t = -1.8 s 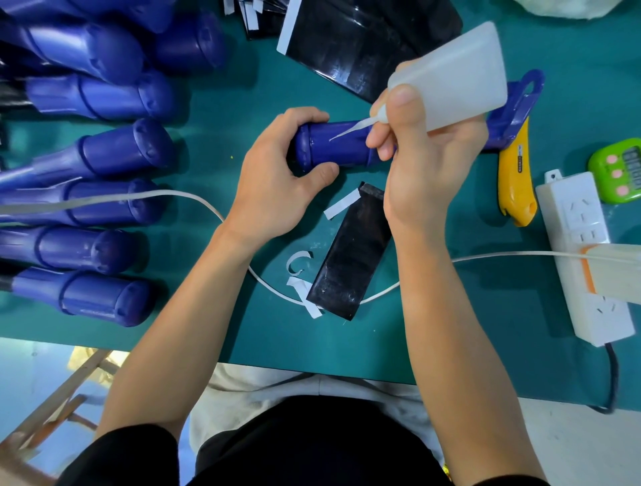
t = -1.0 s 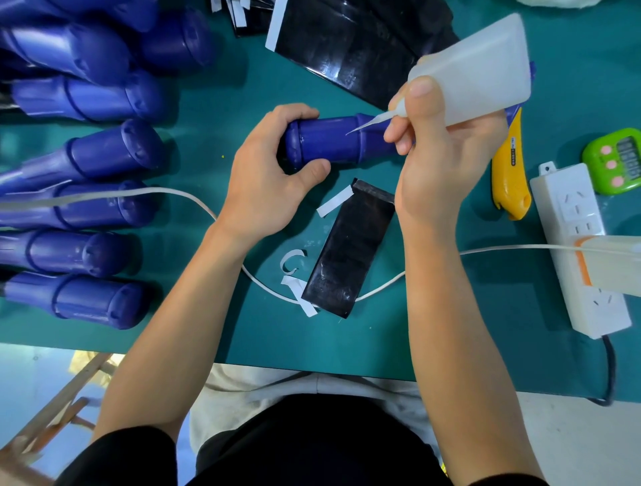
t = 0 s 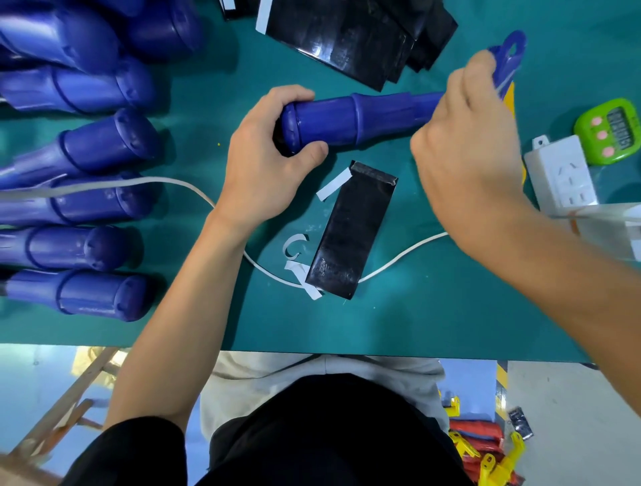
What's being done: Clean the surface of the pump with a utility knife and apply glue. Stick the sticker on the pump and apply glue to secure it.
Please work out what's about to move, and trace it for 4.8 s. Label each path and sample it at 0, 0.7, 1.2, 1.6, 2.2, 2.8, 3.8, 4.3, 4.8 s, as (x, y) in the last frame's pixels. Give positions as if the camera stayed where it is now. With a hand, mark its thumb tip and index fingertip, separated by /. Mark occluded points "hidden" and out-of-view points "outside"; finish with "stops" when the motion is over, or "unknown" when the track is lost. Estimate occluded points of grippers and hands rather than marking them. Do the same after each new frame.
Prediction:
translucent white glue bottle: (498, 63) (471, 110) stops
black ProTaper sticker: (352, 229) (359, 210) (426, 227) (341, 182) (330, 183) (332, 185) stops
left hand: (321, 149)/(310, 105) (315, 152)/(306, 101) (306, 154)/(304, 98) (284, 166)/(304, 104) (286, 152)/(307, 103) (297, 127)/(307, 104) (310, 108)/(312, 105) (297, 109)/(313, 104) (297, 109)/(311, 106)

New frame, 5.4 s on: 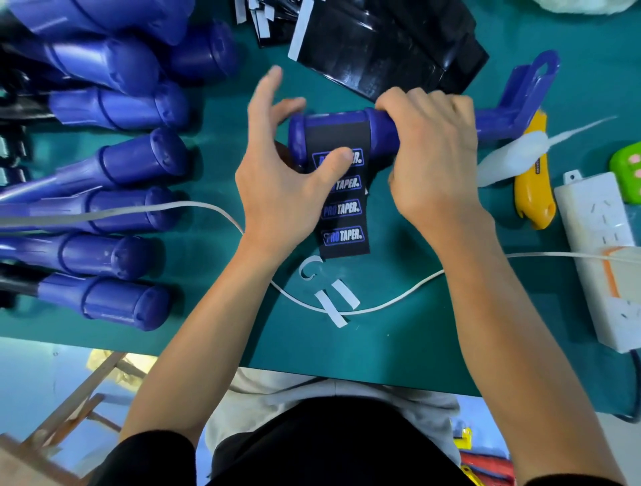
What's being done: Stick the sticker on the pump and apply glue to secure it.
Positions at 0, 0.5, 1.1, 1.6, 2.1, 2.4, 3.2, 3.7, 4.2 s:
blue plastic pump: (416, 129) (386, 92) (311, 111) (382, 186) (389, 191) (390, 197) (356, 222) (399, 187) (364, 171)
black ProTaper sticker: (342, 187) (322, 114) (233, 88) (320, 144) (334, 146) (340, 137) (355, 164) (460, 143) (445, 162)
left hand: (343, 156)/(284, 80) (310, 152)/(275, 111) (185, 80)/(119, 39) (301, 127)/(269, 84) (324, 142)/(285, 85) (326, 125)/(299, 84) (363, 141)/(375, 159) (424, 225)/(405, 118) (330, 188)/(359, 163)
right hand: (415, 152)/(390, 117) (411, 118)/(372, 86) (325, 152)/(312, 121) (369, 201)/(359, 193) (377, 195)/(358, 193) (385, 192)/(361, 216) (405, 151)/(380, 141) (434, 167)/(445, 123) (416, 187)/(428, 156)

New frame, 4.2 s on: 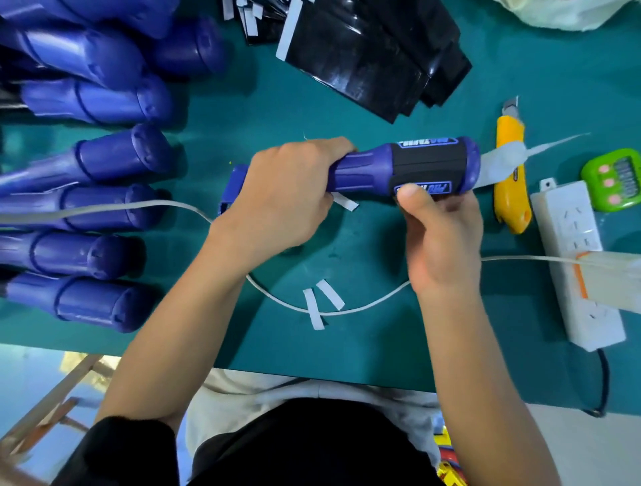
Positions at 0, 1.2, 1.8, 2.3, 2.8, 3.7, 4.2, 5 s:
blue plastic pump: (351, 173) (333, 173) (337, 172) (333, 174) (334, 178) (323, 182) (321, 182) (328, 163)
black ProTaper sticker: (429, 166) (383, 164) (387, 166) (387, 167) (389, 174) (387, 187) (385, 189) (389, 166)
left hand: (317, 189)/(346, 165) (367, 197)/(365, 135) (328, 211)/(365, 131) (344, 203)/(371, 140) (379, 198)/(375, 148) (326, 134)/(316, 136) (368, 218)/(381, 157) (384, 185)/(374, 138)
right hand: (401, 190)/(413, 160) (386, 170)/(391, 168) (390, 167)/(396, 166) (394, 161)/(399, 160) (398, 164)/(404, 166) (394, 183)/(402, 193) (393, 183)/(401, 193) (399, 170)/(406, 181)

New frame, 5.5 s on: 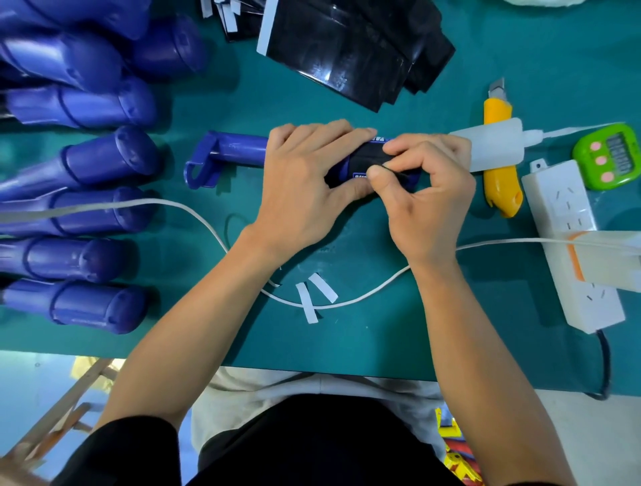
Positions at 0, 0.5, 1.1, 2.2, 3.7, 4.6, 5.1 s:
translucent white glue bottle: (491, 144) (491, 144) (491, 144) (491, 144) (491, 144) (495, 125) (498, 110)
left hand: (379, 172)/(366, 135) (376, 176)/(366, 139) (377, 168)/(364, 139) (376, 188)/(364, 138) (376, 183)/(355, 134) (366, 176)/(350, 125) (364, 175)/(349, 124)
right hand: (380, 166)/(388, 173) (408, 174)/(414, 175) (411, 168)/(415, 174) (403, 179)/(399, 147) (422, 181)/(421, 124) unknown

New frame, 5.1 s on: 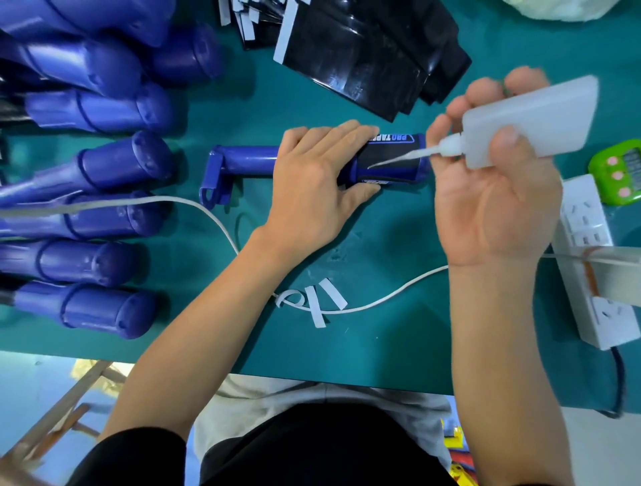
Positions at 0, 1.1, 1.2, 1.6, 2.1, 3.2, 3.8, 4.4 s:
translucent white glue bottle: (523, 125) (500, 125) (497, 126) (491, 127) (479, 131) (480, 135) (487, 137) (496, 138)
right hand: (477, 106)/(494, 80) (464, 108)/(449, 125) (460, 110)/(452, 133) (455, 112)/(447, 136) (440, 115)/(436, 142) (445, 113)/(429, 151) (448, 114)/(439, 142) (460, 117)/(445, 151)

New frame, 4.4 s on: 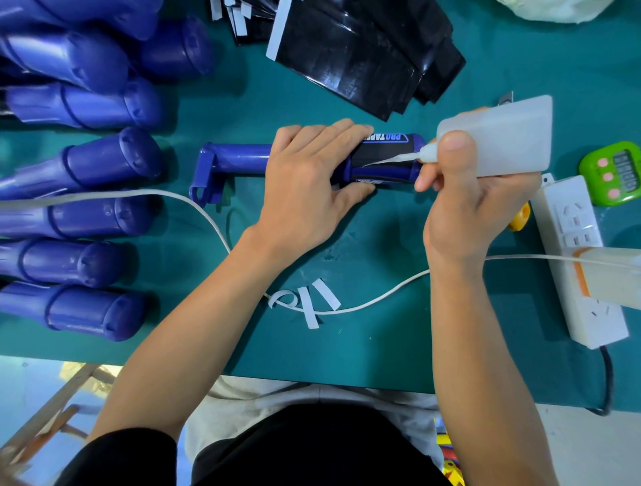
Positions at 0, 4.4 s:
translucent white glue bottle: (491, 139) (584, 148)
right hand: (456, 117)/(440, 151) (557, 121)/(518, 145)

